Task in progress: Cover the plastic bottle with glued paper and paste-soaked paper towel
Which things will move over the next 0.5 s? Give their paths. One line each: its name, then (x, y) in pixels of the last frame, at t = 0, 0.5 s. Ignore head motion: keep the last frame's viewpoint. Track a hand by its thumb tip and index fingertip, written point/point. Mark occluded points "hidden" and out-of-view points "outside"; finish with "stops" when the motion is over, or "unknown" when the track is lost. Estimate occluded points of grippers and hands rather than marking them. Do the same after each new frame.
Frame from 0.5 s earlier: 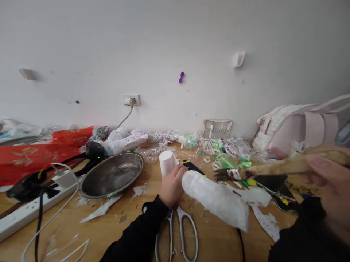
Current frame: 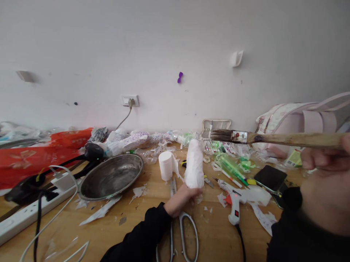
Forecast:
paper-covered plastic bottle: (194, 166) (193, 175)
left hand: (202, 190)/(202, 186) (201, 187)/(206, 195)

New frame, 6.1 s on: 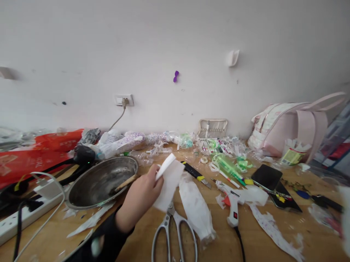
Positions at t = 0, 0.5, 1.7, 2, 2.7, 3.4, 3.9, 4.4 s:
paper-covered plastic bottle: (196, 207) (196, 207) (196, 207) (196, 207) (196, 207) (196, 207) (195, 183) (199, 191)
torn white paper towel sheet: hidden (268, 216) (190, 185) (188, 186) (187, 190) (187, 191) (192, 172) (197, 189)
left hand: (162, 177)/(162, 175) (173, 169)/(174, 158) (176, 179)/(180, 168) (171, 180)/(177, 169) (174, 186)/(181, 183) unknown

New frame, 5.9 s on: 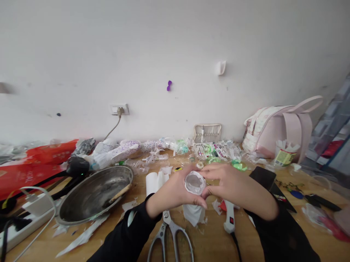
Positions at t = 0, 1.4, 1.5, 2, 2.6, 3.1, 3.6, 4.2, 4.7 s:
paper-covered plastic bottle: (194, 198) (194, 199) (193, 199) (193, 204) (192, 204) (190, 199) (182, 197) (182, 217) (183, 213)
torn white paper towel sheet: (194, 209) (193, 209) (193, 210) (192, 212) (191, 212) (189, 201) (177, 186) (180, 203) (183, 201)
left hand: (209, 209)/(202, 174) (199, 197)/(201, 176) (200, 196)/(201, 178) (201, 191)/(206, 178) (202, 191)/(205, 177) (194, 180)/(196, 173) (168, 157)/(171, 144) (164, 159)/(177, 149) (176, 156)/(187, 157)
right hand: (201, 192)/(198, 191) (203, 164)/(200, 171) (202, 164)/(199, 172) (188, 167)/(175, 164) (185, 169)/(173, 169) (188, 167)/(181, 155) (178, 192)/(182, 165) (192, 170)/(181, 152) (195, 167)/(194, 149)

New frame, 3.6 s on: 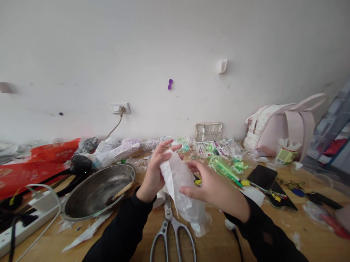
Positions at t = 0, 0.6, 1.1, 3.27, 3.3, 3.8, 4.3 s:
paper-covered plastic bottle: (185, 194) (185, 212) (186, 209) (186, 227) stops
wooden-handled paintbrush: (121, 192) (121, 192) (121, 192) (144, 171) (144, 170) (144, 173) (142, 174)
torn white paper towel sheet: (179, 183) (182, 200) (186, 197) hidden hidden hidden hidden
left hand: (170, 155)/(172, 142) (166, 157)/(179, 147) (178, 154)/(189, 155) (183, 184)/(195, 191) (183, 184)/(195, 192) (183, 185)/(195, 191) (185, 186)/(195, 192)
right hand: (180, 189)/(184, 163) (194, 167)/(183, 150) (197, 165)/(195, 147) (150, 160)/(151, 161) (152, 159)/(152, 161) (153, 161)/(154, 165) (151, 166)/(151, 168)

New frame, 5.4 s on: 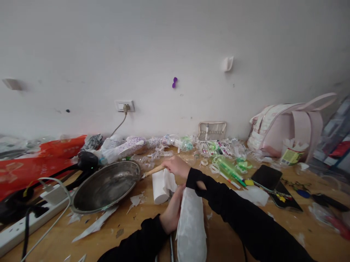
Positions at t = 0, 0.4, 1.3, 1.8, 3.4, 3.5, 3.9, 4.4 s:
wooden-handled paintbrush: (149, 176) (150, 178) (230, 166) (241, 172) (225, 201) (210, 214) (245, 194) (220, 185)
left hand: (189, 184)/(200, 192) (189, 181)/(198, 184) (189, 186)/(196, 189) (188, 186)/(196, 189) (189, 183)/(197, 187) unknown

